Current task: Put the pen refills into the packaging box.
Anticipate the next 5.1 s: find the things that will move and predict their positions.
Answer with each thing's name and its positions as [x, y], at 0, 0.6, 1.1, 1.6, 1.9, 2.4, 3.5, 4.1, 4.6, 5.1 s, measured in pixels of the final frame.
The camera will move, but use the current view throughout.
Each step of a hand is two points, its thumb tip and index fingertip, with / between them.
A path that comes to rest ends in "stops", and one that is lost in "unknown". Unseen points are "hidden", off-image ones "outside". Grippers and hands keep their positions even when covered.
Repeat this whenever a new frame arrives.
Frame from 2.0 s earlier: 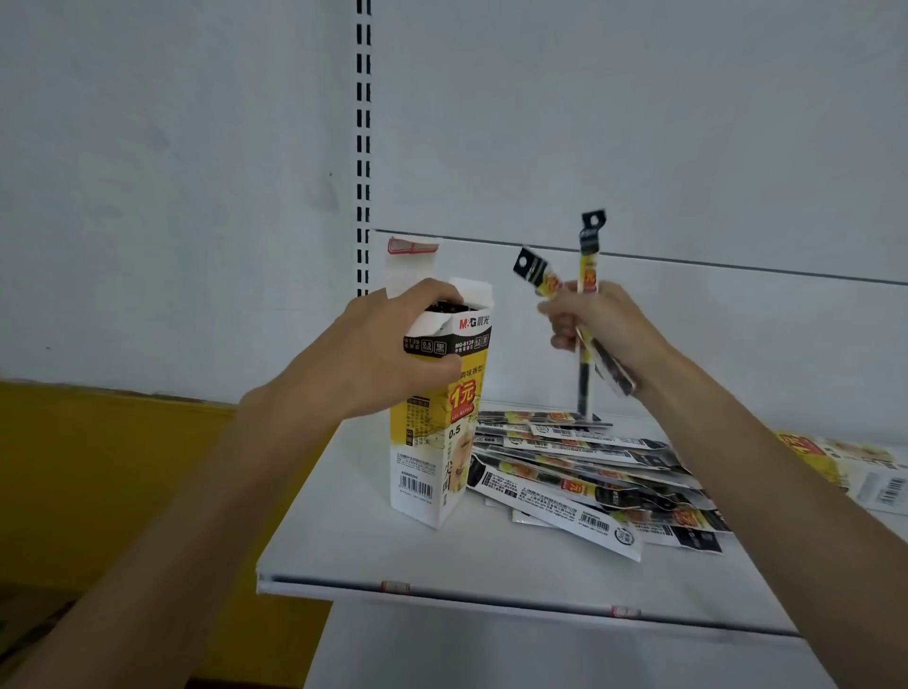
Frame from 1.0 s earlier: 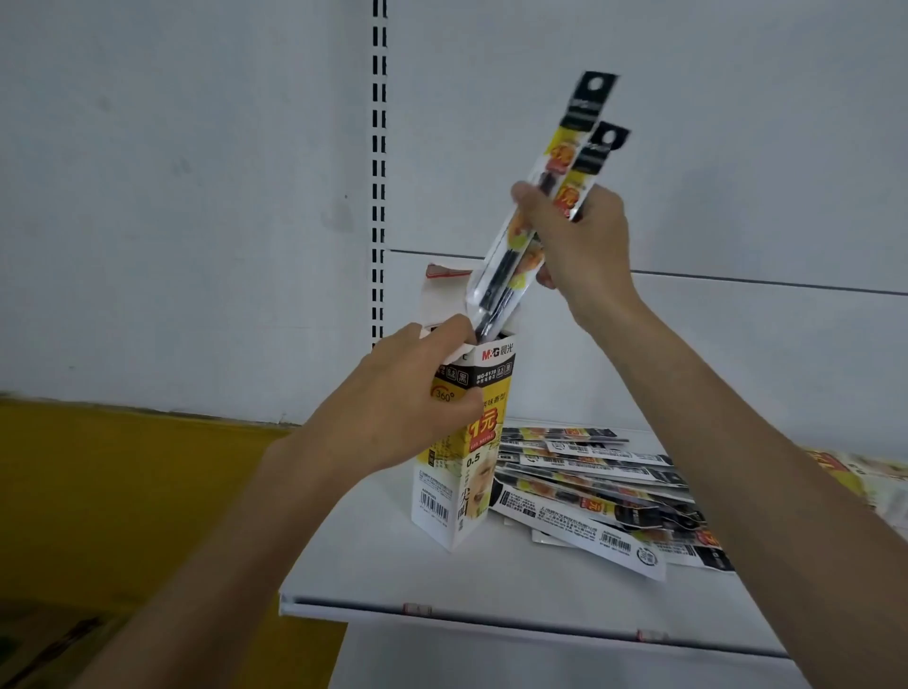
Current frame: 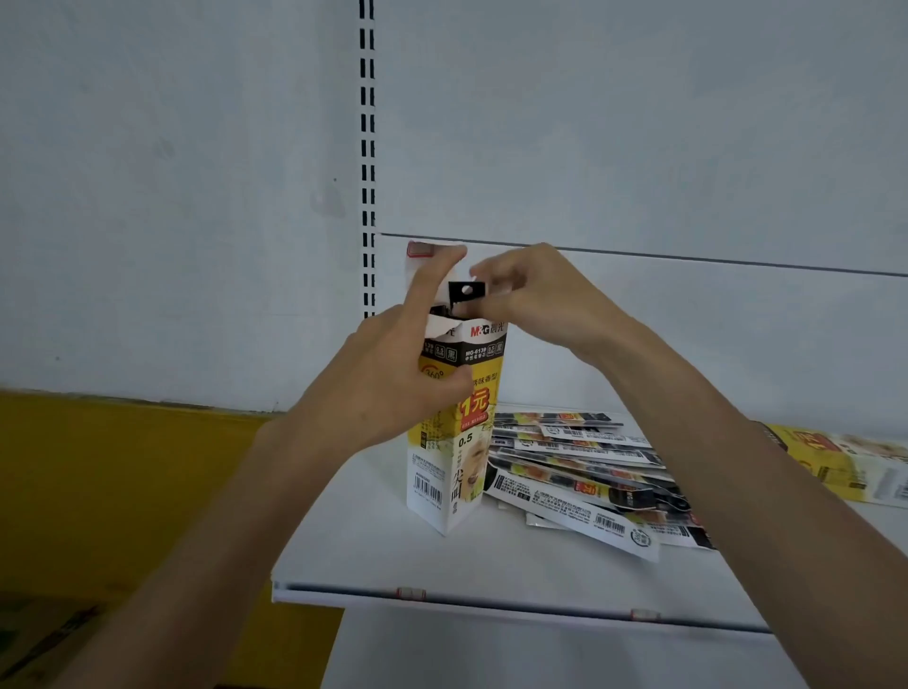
pair of packaged pen refills: hidden hidden hidden [595, 384] [556, 425] [567, 367] [595, 256] [494, 288] [462, 309] hidden
left hand: [475, 365]/[473, 236] [469, 367]/[486, 294] [479, 367]/[483, 326] [474, 367]/[463, 330] [473, 369]/[460, 335] [471, 369]/[454, 330] [479, 373]/[472, 332] [489, 374]/[486, 330] [479, 373]/[462, 267] [475, 369]/[473, 320]
right hand: [454, 297]/[472, 302] [546, 439]/[527, 422] [559, 406]/[595, 427] [592, 395]/[587, 366] [549, 446]/[554, 434] [537, 311]/[525, 366] [488, 268]/[496, 278] [469, 312]/[479, 282] [449, 272]/[452, 300] [552, 358]/[538, 347]

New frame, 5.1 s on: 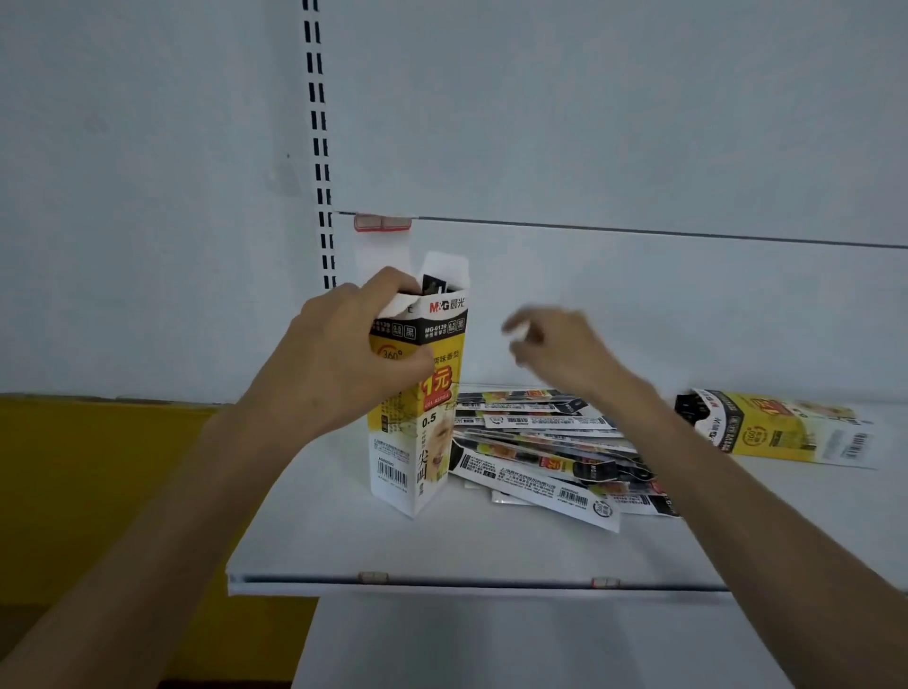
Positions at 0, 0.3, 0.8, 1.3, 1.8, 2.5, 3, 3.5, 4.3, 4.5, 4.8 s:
pair of packaged pen refills: hidden hidden [555, 379] [522, 307] [526, 368] [517, 422] [523, 415] [569, 217] [458, 199] [426, 210] [429, 254]
left hand: [431, 346]/[428, 295] [434, 348]/[429, 294] [433, 352]/[430, 287] [436, 354]/[438, 295] [433, 350]/[436, 294] [434, 347]/[432, 290] [434, 348]/[433, 291] [438, 352]/[434, 295] [441, 352]/[437, 300] [440, 353]/[435, 292] [442, 356]/[408, 261]
right hand: [517, 334]/[502, 323] [530, 396]/[515, 394] [533, 351]/[545, 365] [515, 339]/[502, 312] [515, 375]/[498, 357] [532, 362]/[508, 369] [488, 415]/[516, 412] [520, 212]/[535, 213] [415, 277]/[430, 282] [425, 203]/[432, 211] [415, 254]/[415, 233]

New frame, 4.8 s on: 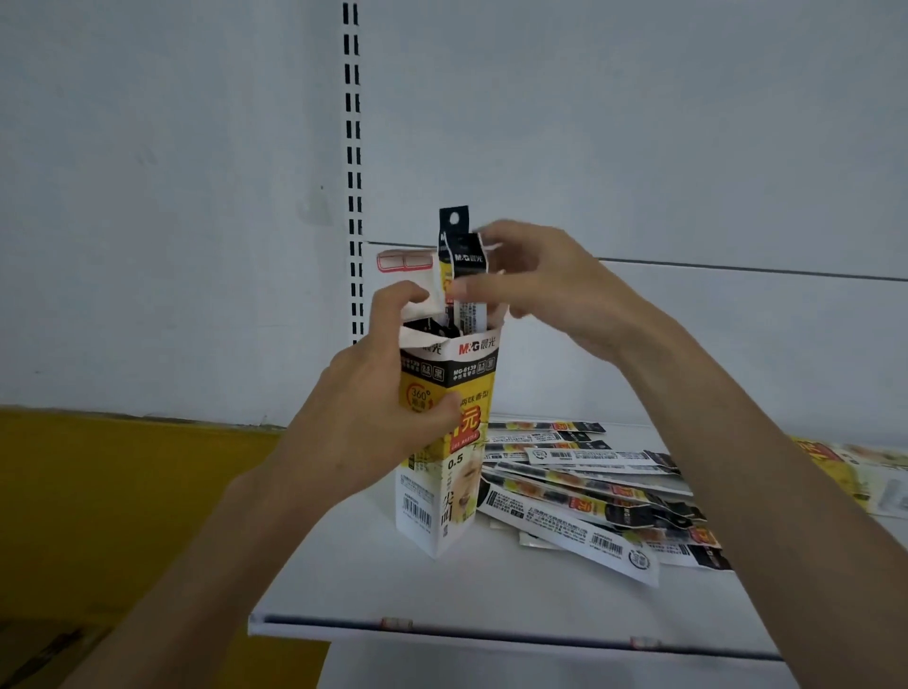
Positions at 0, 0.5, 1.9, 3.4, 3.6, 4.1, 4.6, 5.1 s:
yellow and white refill box: [445, 440] [445, 440] [874, 467] [827, 458] stops
small bunch of packaged pen refills: hidden hidden hidden [549, 453] [522, 411] [474, 443] [449, 394] [441, 473]
pair of packaged pen refills: hidden hidden hidden [634, 496] [626, 469] [639, 478] [599, 457] [598, 441]
left hand: [474, 394]/[444, 301] [475, 393]/[433, 280] [731, 477]/[739, 408] [559, 462]/[535, 447] [538, 418]/[500, 430] [479, 416]/[490, 389] [453, 386]/[459, 378] [424, 500]/[464, 468]
right hand: [449, 290]/[448, 269] [460, 286]/[446, 309] outside/[901, 455] [654, 484]/[640, 475] [649, 456]/[637, 454] [654, 456]/[635, 461] [587, 481]/[596, 457] [589, 430]/[596, 452]

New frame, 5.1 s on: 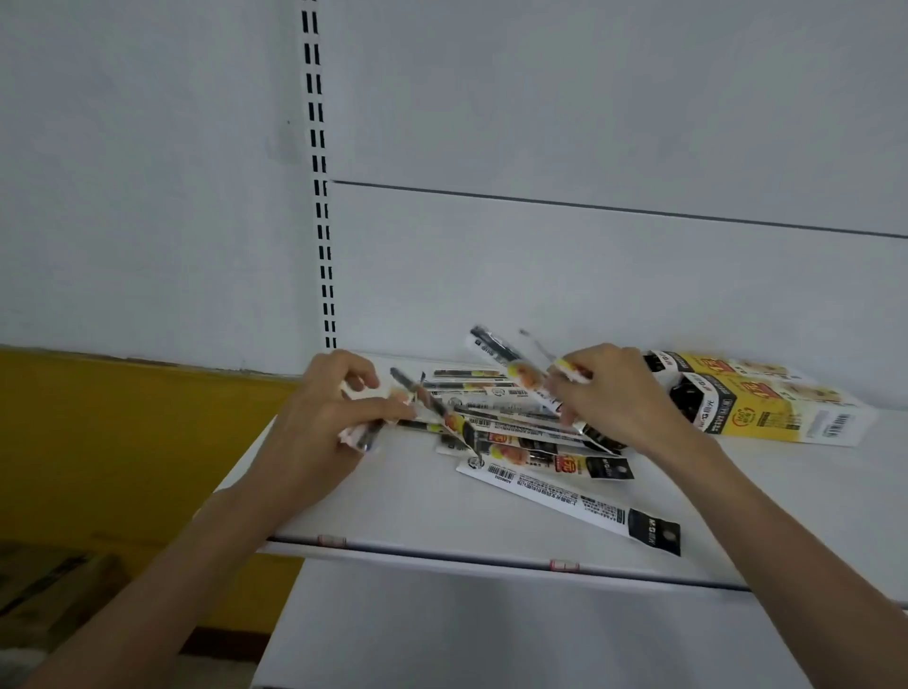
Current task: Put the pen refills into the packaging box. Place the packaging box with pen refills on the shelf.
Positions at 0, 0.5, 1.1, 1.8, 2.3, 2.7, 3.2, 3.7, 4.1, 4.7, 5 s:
small bunch of packaged pen refills: [390, 409] [410, 388] [395, 362] [435, 359] [584, 370] outside outside outside outside outside outside
pair of packaged pen refills: [546, 384] [572, 378] [513, 378] [523, 330] [718, 369] outside hidden hidden hidden outside outside
left hand: [374, 435]/[411, 405] [389, 380]/[398, 378] [370, 410]/[417, 353] [443, 386]/[415, 322] [586, 387]/[567, 392] outside outside outside outside outside outside
right hand: [538, 373]/[544, 395] [551, 379]/[545, 333] [486, 424]/[495, 413] [496, 360]/[492, 364] [720, 385]/[707, 409] outside unknown

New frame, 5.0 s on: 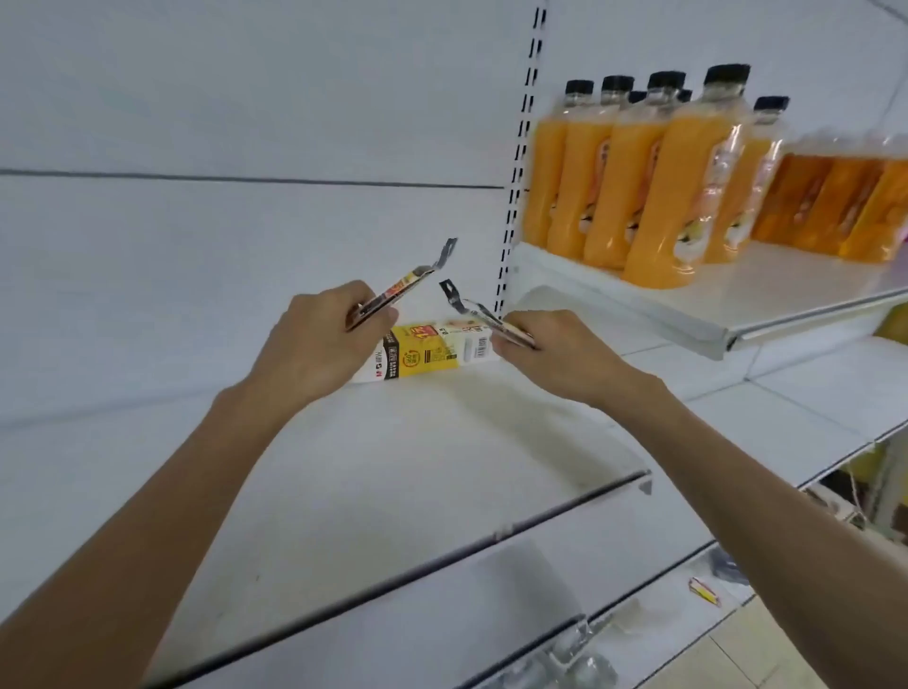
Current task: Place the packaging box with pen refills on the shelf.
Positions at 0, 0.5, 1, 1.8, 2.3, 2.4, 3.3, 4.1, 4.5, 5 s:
yellow and white refill box: [423, 349] [418, 355] [409, 335] [392, 339] [371, 339] [372, 339] [373, 343] [364, 344] [213, 383] hidden
small bunch of packaged pen refills: [394, 291] [319, 346] [305, 249] [360, 195] [331, 219] [339, 219] [474, 105] hidden hidden hidden
pair of packaged pen refills: [497, 324] [394, 327] [417, 268] [438, 134] hidden hidden hidden hidden hidden hidden
left hand: [393, 300]/[381, 322] [316, 372]/[319, 379] [338, 271]/[335, 289] [394, 239]/[388, 229] [357, 243]/[335, 214] [361, 243]/[353, 235] [373, 251]/[337, 216] [355, 265]/[325, 217] outside unknown
right hand: [497, 337]/[514, 358] [410, 371]/[407, 340] [381, 340]/[387, 296] [397, 136]/[396, 119] [377, 162]/[377, 149] [357, 169]/[366, 202] [456, 73]/[461, 57] [348, 374]/[337, 308] [203, 428]/[203, 361] unknown

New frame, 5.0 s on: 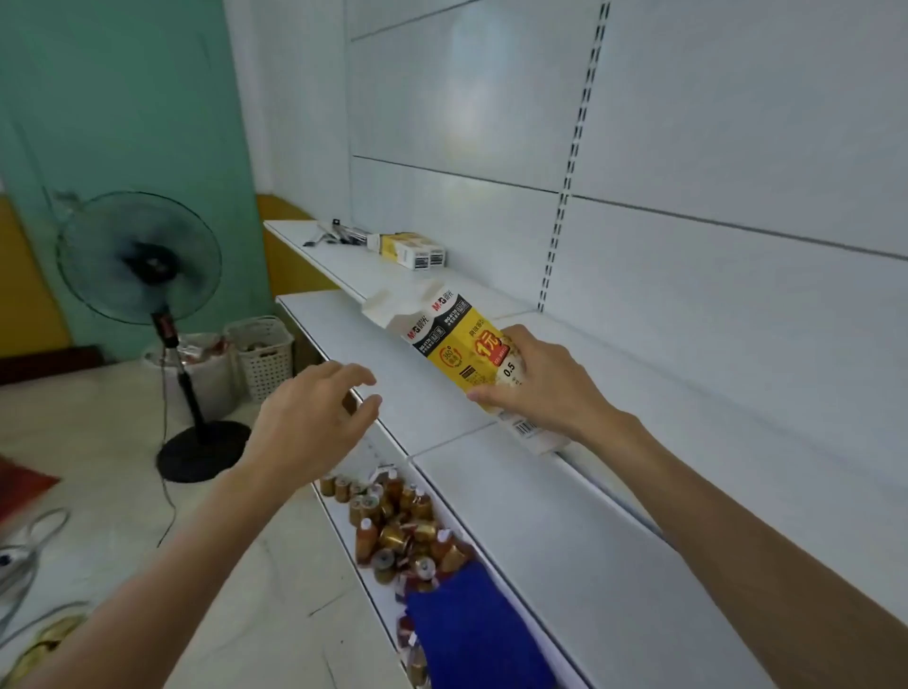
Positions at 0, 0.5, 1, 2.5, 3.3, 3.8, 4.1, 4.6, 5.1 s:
yellow and white refill box: [478, 367] [296, 307] [259, 249] [304, 182] [310, 196] [295, 192] stops
small bunch of packaged pen refills: hidden hidden hidden hidden [320, 220] [336, 222] [343, 212] [348, 227] [321, 188]
left hand: [379, 392]/[376, 372] [239, 362]/[241, 353] [223, 302]/[223, 302] [300, 192]/[309, 192] [311, 188]/[314, 188] [298, 190]/[298, 189] stops
right hand: [463, 389]/[489, 345] [284, 327]/[307, 296] [248, 257]/[263, 242] [302, 190]/[309, 185] [316, 215]/[326, 211] [333, 227]/[335, 223] [342, 217]/[340, 204] [347, 222]/[348, 225] [316, 199]/[316, 193]

